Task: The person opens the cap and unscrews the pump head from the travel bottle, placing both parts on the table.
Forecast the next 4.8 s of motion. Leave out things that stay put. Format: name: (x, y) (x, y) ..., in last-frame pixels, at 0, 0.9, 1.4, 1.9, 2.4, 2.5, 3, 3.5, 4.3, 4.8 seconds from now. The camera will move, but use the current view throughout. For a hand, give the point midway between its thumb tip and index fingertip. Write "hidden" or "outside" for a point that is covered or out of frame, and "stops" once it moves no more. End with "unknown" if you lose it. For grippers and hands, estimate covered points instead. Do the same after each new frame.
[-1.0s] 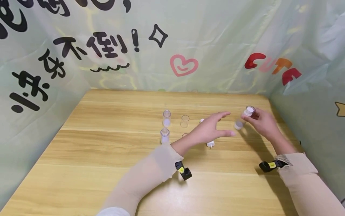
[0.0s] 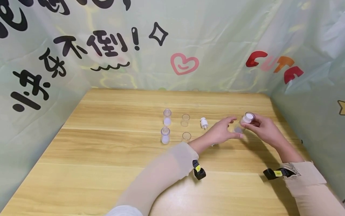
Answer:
clear travel bottle body: (240, 127) (238, 135) (237, 138) (236, 143) (233, 149) (232, 150) (226, 153) (218, 156) (202, 157) (189, 157)
clear plastic cap: (248, 118) (246, 125) (245, 128) (244, 133) (242, 139) (240, 140) (234, 143) (225, 146) (207, 146) (192, 147)
white pump head: (247, 119) (245, 126) (244, 129) (244, 134) (240, 139) (239, 140) (234, 144) (225, 146) (206, 147) (192, 148)
left hand: (244, 127) (244, 131) (245, 136) (244, 142) (239, 149) (238, 150) (232, 153) (224, 156) (206, 158) (193, 158)
right hand: (247, 123) (245, 130) (244, 132) (244, 138) (240, 143) (240, 143) (233, 148) (225, 150) (207, 151) (192, 151)

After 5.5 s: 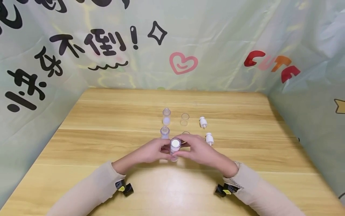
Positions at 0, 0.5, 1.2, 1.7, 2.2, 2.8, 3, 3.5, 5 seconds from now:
clear travel bottle body: (174, 155) (167, 155) (165, 154) stops
clear plastic cap: (175, 145) (167, 144) (164, 143) (164, 143) (163, 144) (163, 144) (163, 143) (165, 134) (187, 140)
white pump head: (175, 146) (167, 144) (165, 144) stops
left hand: (179, 155) (172, 153) (170, 155) stops
right hand: (174, 150) (166, 149) (163, 146) (162, 147) (160, 149) (160, 149) (161, 148) (163, 139) (185, 143)

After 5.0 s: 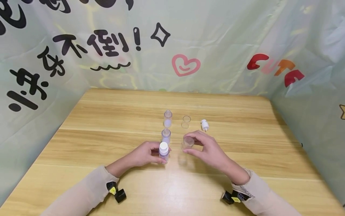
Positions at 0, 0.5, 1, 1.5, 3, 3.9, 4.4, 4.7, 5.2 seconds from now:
clear plastic cap: (188, 143) (188, 148) (188, 153) (188, 156) hidden hidden hidden hidden (187, 155)
right hand: (186, 146) (188, 150) (188, 155) (188, 158) (165, 151) (162, 152) (163, 153) (164, 150) (168, 148)

